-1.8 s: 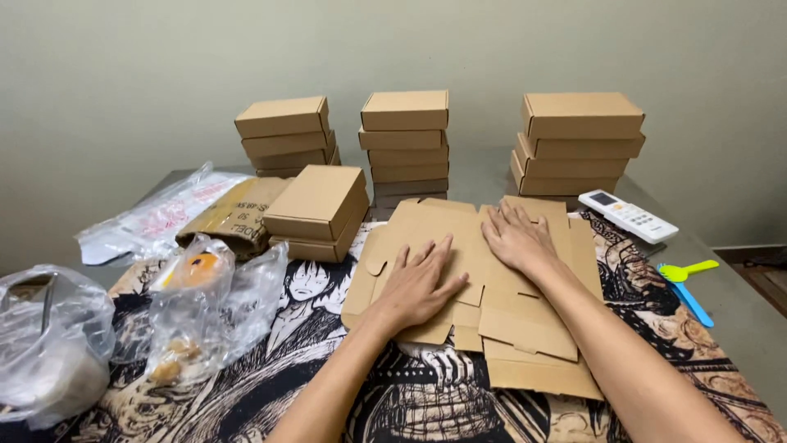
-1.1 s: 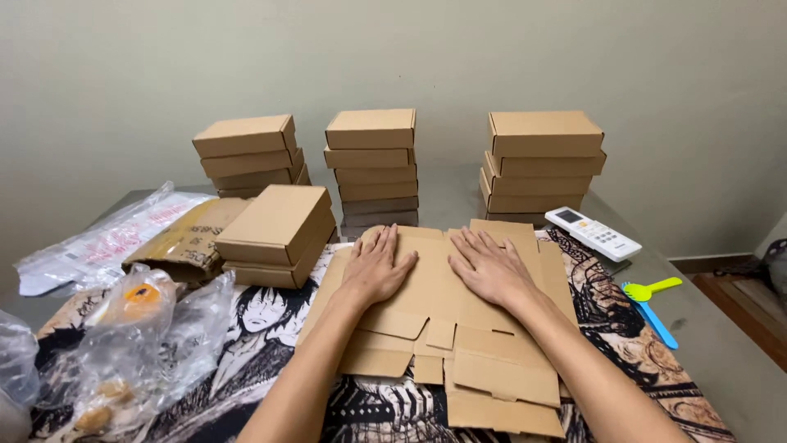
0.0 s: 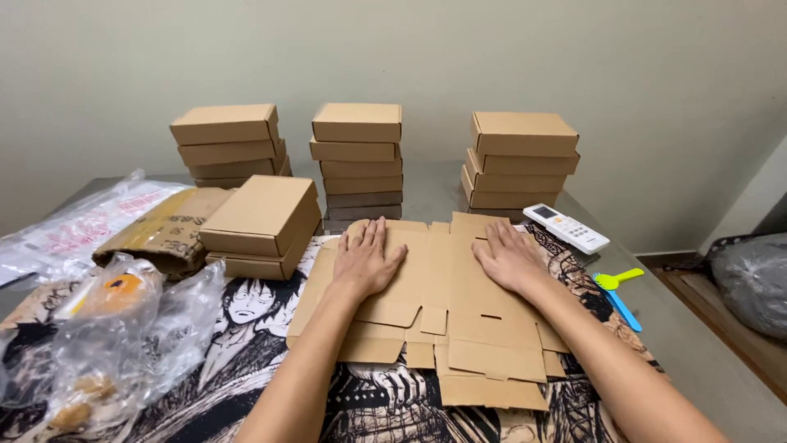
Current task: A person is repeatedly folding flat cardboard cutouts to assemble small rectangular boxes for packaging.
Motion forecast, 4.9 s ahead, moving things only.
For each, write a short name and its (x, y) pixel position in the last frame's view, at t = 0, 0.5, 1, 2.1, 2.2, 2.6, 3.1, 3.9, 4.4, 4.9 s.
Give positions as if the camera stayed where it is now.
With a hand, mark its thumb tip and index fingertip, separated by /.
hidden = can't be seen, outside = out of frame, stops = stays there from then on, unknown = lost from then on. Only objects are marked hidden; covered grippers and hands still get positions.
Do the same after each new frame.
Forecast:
left hand: (403, 246)/(382, 220) (403, 246)/(383, 220) (403, 246)/(382, 223) (331, 207)/(335, 201) (315, 209)/(325, 205) (320, 205)/(326, 202) (329, 204)/(332, 205) (383, 246)/(369, 224) (385, 246)/(369, 225) (390, 246)/(371, 227)
right hand: (474, 248)/(487, 228) (489, 273)/(497, 249) (465, 305)/(480, 271) (358, 291)/(354, 262) (341, 295)/(335, 270) (341, 245)/(342, 227) (359, 256)/(364, 236) (428, 256)/(435, 230) (449, 321)/(453, 275) (495, 256)/(509, 235)

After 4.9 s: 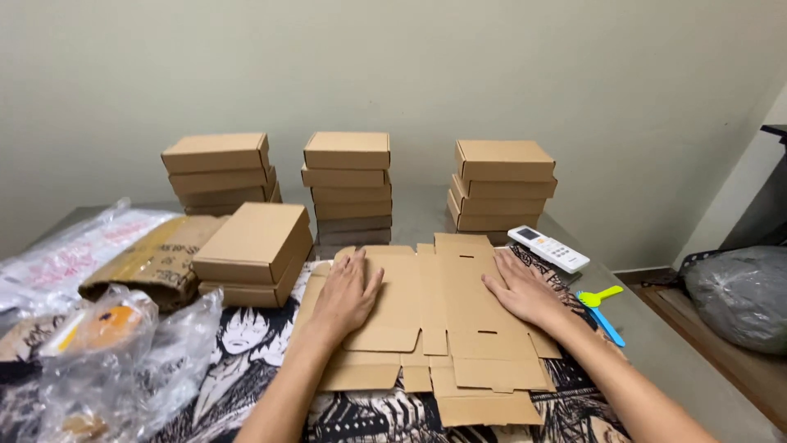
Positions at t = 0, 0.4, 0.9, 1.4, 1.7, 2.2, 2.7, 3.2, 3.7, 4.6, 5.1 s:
brown cardboard box cutout: (435, 302) (430, 305) (444, 290) (462, 190) (413, 313) (406, 309) (411, 314) stops
left hand: (382, 270)/(363, 252) (377, 272)/(355, 250) (316, 222)/(315, 220) (258, 200)/(310, 199) (258, 199)/(298, 200) (489, 322)/(493, 302) (543, 392)/(505, 314) (524, 335)/(511, 316) (533, 430)/(552, 368) (451, 413)/(487, 343) (454, 415)/(479, 360)
right hand: (483, 277)/(495, 256) (497, 274)/(508, 249) (530, 252)/(534, 239) (586, 298)/(582, 300) (514, 355)/(514, 383) (523, 294)/(479, 295) (498, 272)/(480, 241) (491, 276)/(475, 252) (491, 278)/(471, 235) (457, 273)/(464, 270) (460, 255)/(459, 250)

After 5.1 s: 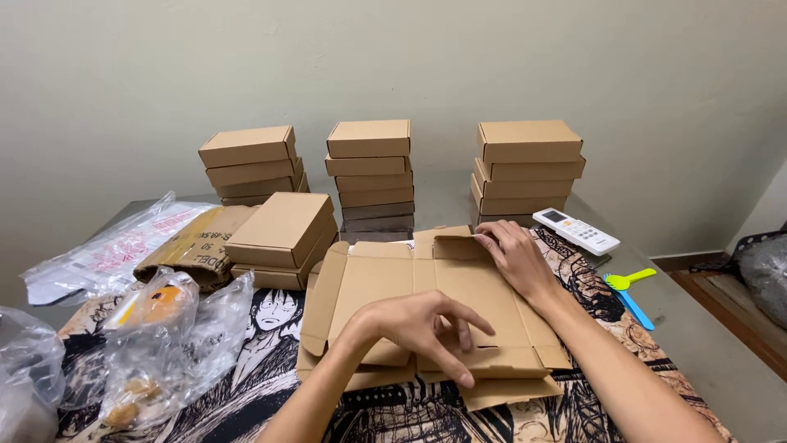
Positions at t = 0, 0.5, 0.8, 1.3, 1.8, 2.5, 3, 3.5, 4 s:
brown cardboard box cutout: (428, 289) (432, 294) (434, 290) (442, 292) (448, 292) (437, 285) (439, 283) (438, 292) (440, 297)
left hand: (461, 385)/(490, 336) (458, 297)/(470, 271) (464, 292)/(474, 271) (498, 397)/(524, 368) (502, 375)/(522, 379) (458, 367)/(463, 316) (450, 318)/(458, 303) (452, 361)/(463, 342) (455, 378)/(474, 346)
right hand: (477, 236)/(476, 231) (479, 231)/(476, 228) (499, 234)/(491, 217) (489, 252)/(473, 237) (466, 244)/(468, 234) (451, 247)/(424, 233) (440, 244)/(425, 246) (418, 258)/(419, 245) (430, 260)/(416, 243)

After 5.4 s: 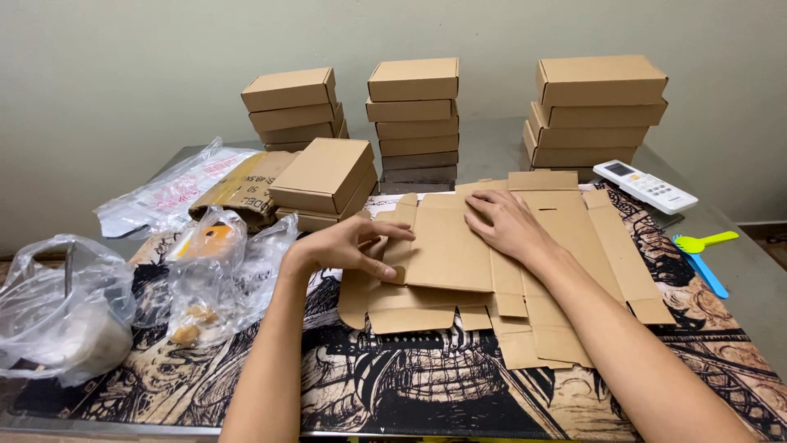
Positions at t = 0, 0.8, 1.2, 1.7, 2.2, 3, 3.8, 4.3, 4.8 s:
brown cardboard box cutout: (504, 261) (502, 261) (500, 266) (497, 263) (500, 266) (531, 251) (452, 212) (447, 182) (407, 175)
left hand: (397, 283)/(415, 233) (404, 227)/(397, 173) (396, 238)/(405, 187) (413, 178)/(416, 186) (441, 204)/(441, 198) (533, 300)/(523, 206) (407, 210)/(408, 224) (419, 226)/(416, 197) (374, 189)/(386, 176)
right hand: (465, 215)/(465, 202) (460, 218)/(459, 202) (451, 224)/(448, 204) (460, 210)/(456, 193) (469, 215)/(446, 193) (501, 204)/(498, 187) (537, 196)/(549, 173) (520, 157)/(538, 124) (475, 176)/(473, 137)

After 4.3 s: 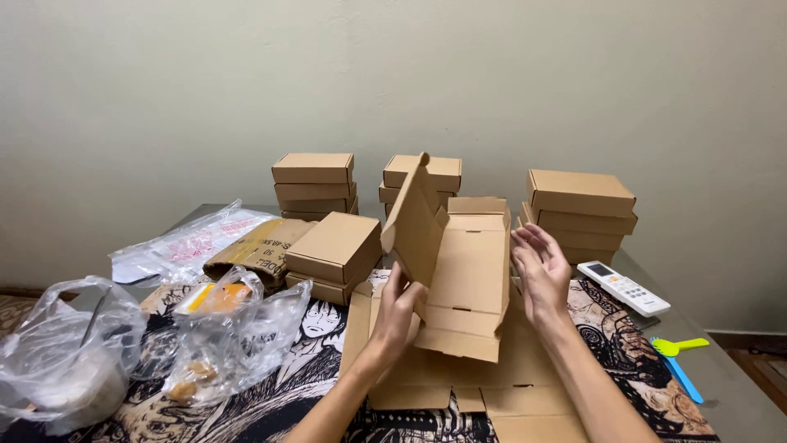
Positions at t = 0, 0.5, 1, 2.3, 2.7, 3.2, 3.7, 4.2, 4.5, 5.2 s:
brown cardboard box cutout: (450, 265) (415, 254) (409, 252) (421, 213) (428, 215) (420, 213) (414, 212) (415, 215) (422, 214) (425, 205)
left hand: (422, 301)/(421, 274) (384, 263)/(394, 252) (374, 256)/(383, 259) (392, 254)/(391, 255) (404, 263)/(402, 266) (399, 248)/(378, 248) (400, 257)/(375, 234) (394, 252)/(377, 236) (390, 244)/(385, 241) (402, 249)/(399, 242)
right hand: (513, 250)/(529, 225) (475, 262)/(474, 229) (461, 267)/(469, 231) (455, 272)/(470, 226) (468, 264)/(485, 221) (478, 273)/(451, 250) (500, 292)/(445, 247) (479, 289)/(449, 244) (449, 285)/(461, 240) (457, 268)/(483, 222)

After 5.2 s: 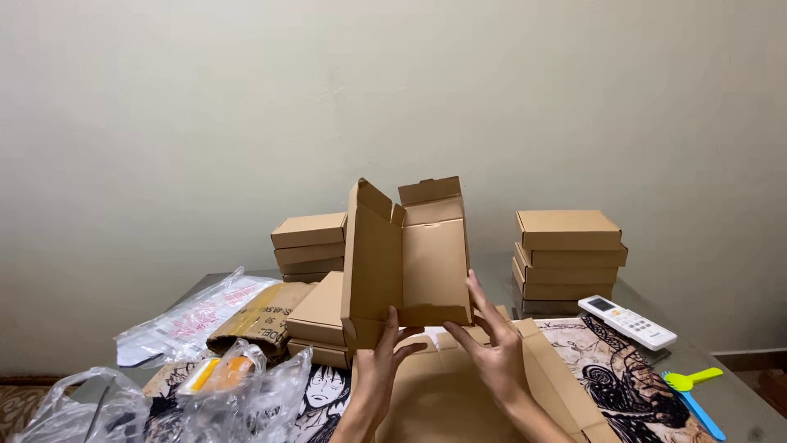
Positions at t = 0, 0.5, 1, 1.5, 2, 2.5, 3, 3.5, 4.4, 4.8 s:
brown cardboard box cutout: (411, 266) (415, 273) (405, 276) (402, 274) (393, 284) (377, 302) (385, 291) (431, 273) (379, 294) (392, 285)
left hand: (392, 312)/(391, 303) (392, 317)/(378, 300) (405, 328)/(397, 322) (414, 328)/(413, 317) (414, 333)/(410, 324) (417, 341)/(419, 334) (416, 340)/(422, 325) (419, 326)/(427, 324) (408, 339)/(399, 327) (409, 340)/(402, 330)
right hand: (448, 326)/(467, 277) (433, 342)/(452, 294) (425, 346)/(443, 309) (428, 349)/(442, 318) (424, 362)/(441, 328) (420, 375)/(441, 336) (422, 364)/(444, 335) (436, 340)/(454, 323) (414, 371)/(432, 345) (414, 370)/(440, 361)

